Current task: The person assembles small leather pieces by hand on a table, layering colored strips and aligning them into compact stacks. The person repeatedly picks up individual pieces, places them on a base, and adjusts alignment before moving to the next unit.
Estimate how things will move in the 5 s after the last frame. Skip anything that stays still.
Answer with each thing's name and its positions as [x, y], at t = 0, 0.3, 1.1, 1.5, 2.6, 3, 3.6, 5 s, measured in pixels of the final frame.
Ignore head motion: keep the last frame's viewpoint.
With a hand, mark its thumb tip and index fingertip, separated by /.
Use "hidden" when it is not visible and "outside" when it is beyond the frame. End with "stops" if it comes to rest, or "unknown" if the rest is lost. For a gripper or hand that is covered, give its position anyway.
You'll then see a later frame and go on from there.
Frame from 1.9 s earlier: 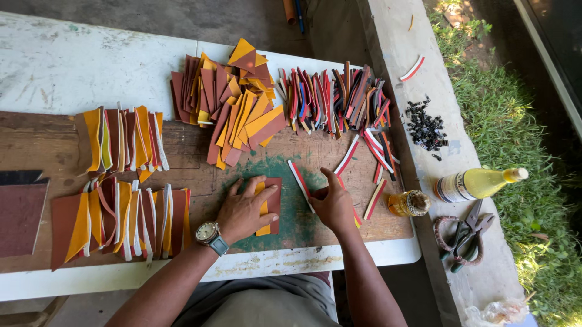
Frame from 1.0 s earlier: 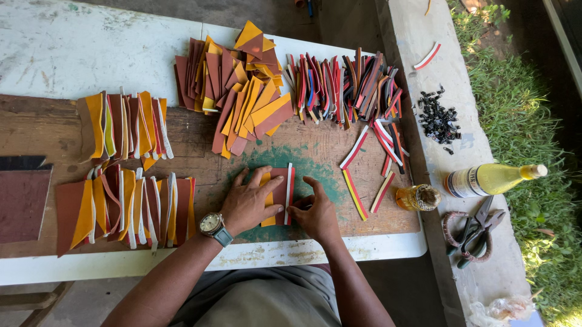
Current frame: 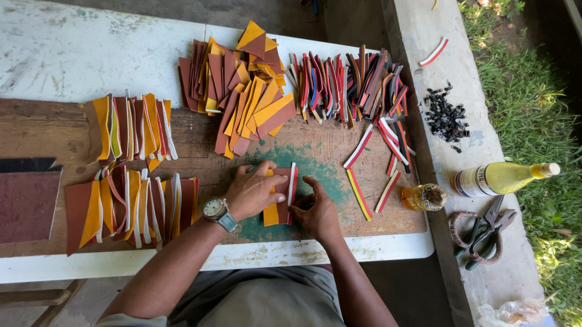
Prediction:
brown and yellow leather panel: [276, 196] [277, 198] [259, 203] [253, 204] [233, 190] [178, 176] [80, 136] [80, 122]
red and white leather strip: [293, 193] [293, 191] [276, 189] [263, 178] [237, 169] [189, 156] hidden hidden
brown and yellow leather panel: [275, 114] [275, 114] [275, 114] [275, 114] [275, 114] [275, 114] [275, 114] [278, 184]
left hand: [282, 201]/[284, 179] [284, 190]/[280, 167] [268, 180]/[267, 175] [257, 176]/[255, 172] [234, 177]/[225, 166] [170, 155]/[151, 133] [93, 124]/[64, 98] [282, 168]/[297, 152]
right hand: [291, 210]/[306, 178] [291, 197]/[309, 165] [280, 188]/[289, 165] [273, 206]/[287, 162] [256, 194]/[266, 162] [253, 201]/[268, 168] [298, 210]/[302, 195] [329, 199]/[338, 184]

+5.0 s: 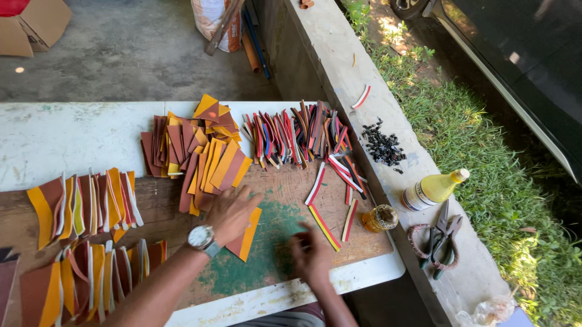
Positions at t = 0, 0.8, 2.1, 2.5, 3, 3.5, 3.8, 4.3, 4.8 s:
brown and yellow leather panel: [243, 233] [247, 239] [253, 238] [249, 240] [232, 247] [241, 232] [242, 230] [243, 229] [248, 230]
yellow and red leather strip: [325, 227] [268, 237] [267, 236] [275, 232] [270, 233] [259, 234] stops
left hand: [246, 218]/[257, 200] [245, 269]/[245, 238] [253, 230]/[253, 207] [222, 239]/[214, 234] [227, 241]/[221, 226] [237, 235]/[233, 215] [239, 238]/[237, 213] [241, 238]/[239, 211] [252, 225]/[244, 217]
right hand: [295, 239]/[300, 223] [271, 242]/[279, 220] [271, 226]/[279, 191] [281, 229]/[288, 199] [286, 248]/[290, 214] [266, 253]/[268, 218] [264, 253]/[267, 216] [264, 253]/[266, 214] [259, 241]/[262, 210]

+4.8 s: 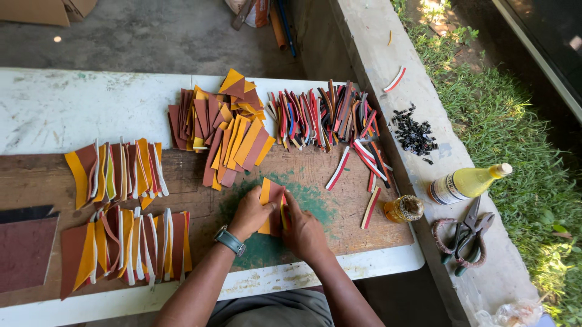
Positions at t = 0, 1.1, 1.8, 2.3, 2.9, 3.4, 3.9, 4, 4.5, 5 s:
brown and yellow leather panel: [271, 207] [262, 223] [247, 220] [152, 201] [87, 165] stops
yellow and red leather strip: [285, 211] [283, 239] [254, 194] hidden hidden hidden hidden hidden hidden hidden
maroon and black sheets: [25, 249] [25, 249] [25, 249] [25, 249] [25, 249] [12, 244] [71, 166] [86, 146] [380, 101] [427, 126]
left hand: [275, 203]/[267, 195] [264, 217]/[268, 205] [254, 213]/[252, 201] [164, 191]/[161, 178] [104, 161]/[90, 149] [3, 227]/outside unknown
right hand: [281, 219]/[287, 189] [278, 222]/[276, 204] [265, 223]/[269, 199] [278, 228]/[281, 205] [303, 233]/[305, 218] [303, 230]/[304, 215] [299, 226]/[299, 213] [300, 225]/[300, 212] [308, 225]/[306, 213] [306, 233]/[304, 220]

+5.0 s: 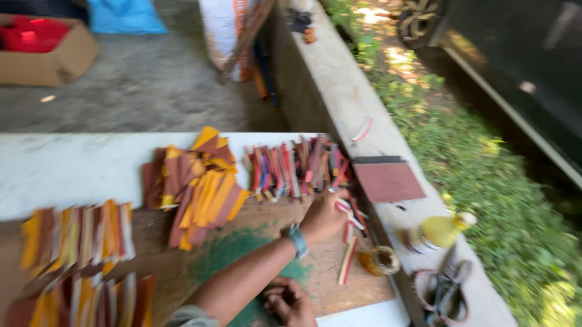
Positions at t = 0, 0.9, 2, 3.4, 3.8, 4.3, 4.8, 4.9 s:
brown and yellow leather panel: [231, 203] [239, 216] [240, 268] [241, 262] [240, 263] [238, 271] stops
red and white leather strip: [312, 222] [312, 222] [263, 261] [254, 262] [267, 263] [278, 261] [260, 274] [259, 274]
left hand: [345, 211]/[340, 193] [218, 216]/[217, 211] [229, 303]/[229, 268] [233, 296]/[231, 266] [233, 296]/[228, 265] [232, 263]/[232, 260] [235, 270]/[226, 234] [234, 269]/[225, 233]
right hand: [271, 297]/[270, 281] [274, 285]/[276, 271] [258, 275]/[268, 254] [248, 282]/[252, 230] [272, 266]/[267, 238] [273, 265]/[286, 241] [254, 277]/[265, 250] [254, 277]/[264, 250]

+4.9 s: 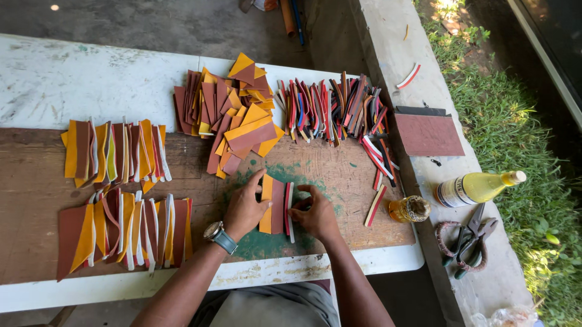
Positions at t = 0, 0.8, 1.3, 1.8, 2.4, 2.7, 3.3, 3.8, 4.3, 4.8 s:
brown and yellow leather panel: [272, 204] [264, 203] [265, 205] [263, 207] [261, 208] [263, 215] [257, 213] [252, 222] [27, 155] [61, 156]
red and white leather strip: [289, 211] [282, 205] [281, 204] [280, 205] [283, 206] [281, 207] [272, 187] [268, 185] hidden hidden
left hand: [271, 203]/[262, 169] [265, 209]/[260, 184] [266, 211]/[259, 186] [266, 212]/[260, 186] [267, 202]/[269, 187] [271, 200]/[271, 187] [265, 192]/[264, 182] [265, 197]/[267, 190] [60, 135]/[59, 128] [91, 141]/[34, 119]
right hand: [291, 211]/[299, 188] [286, 214]/[295, 196] [286, 218]/[289, 183] [280, 223]/[286, 176] [282, 199]/[294, 174] [283, 198]/[289, 178] [272, 207]/[281, 180] [275, 209]/[284, 182] [313, 218]/[328, 194] [314, 222]/[326, 201]

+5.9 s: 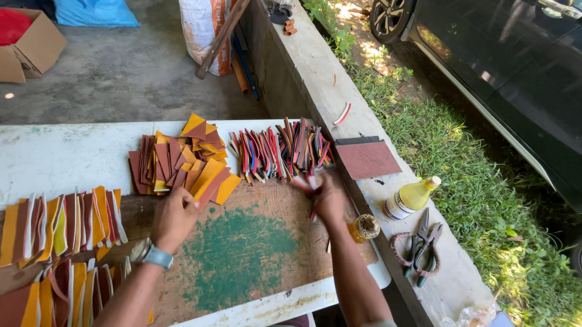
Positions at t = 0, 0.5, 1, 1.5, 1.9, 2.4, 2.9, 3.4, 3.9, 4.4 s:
brown and yellow leather panel: [188, 197] [225, 233] [226, 237] [225, 235] [227, 249] [230, 259] [211, 244] [246, 244] [211, 249] [211, 251]
black and orange leather strip: [315, 188] [277, 219] [265, 208] [287, 205] [250, 262] [248, 261] [232, 242] [218, 220] [223, 254] [223, 254]
long red and white leather strip: [304, 185] [273, 215] [273, 215] [273, 215] [273, 215] [273, 215] [273, 215] [282, 218] [254, 230] [240, 247]
red and white leather strip: hidden [296, 199] [279, 196] stops
red and white leather strip: hidden [299, 196] [287, 205] stops
left hand: [194, 203]/[189, 200] [219, 246]/[218, 241] [221, 250]/[218, 233] [218, 247]/[220, 239] [220, 261]/[216, 242] [236, 261]/[245, 257] [207, 242]/[202, 229] [242, 243]/[236, 228] [206, 246]/[203, 232] [207, 245]/[207, 230]
right hand: [317, 195]/[321, 172] [298, 222]/[303, 201] [272, 211]/[265, 197] [298, 188]/[311, 169] [255, 233]/[264, 208] [265, 252]/[269, 223] [261, 248]/[256, 222] [296, 234]/[304, 209] [283, 237]/[292, 213] [255, 232]/[262, 198]

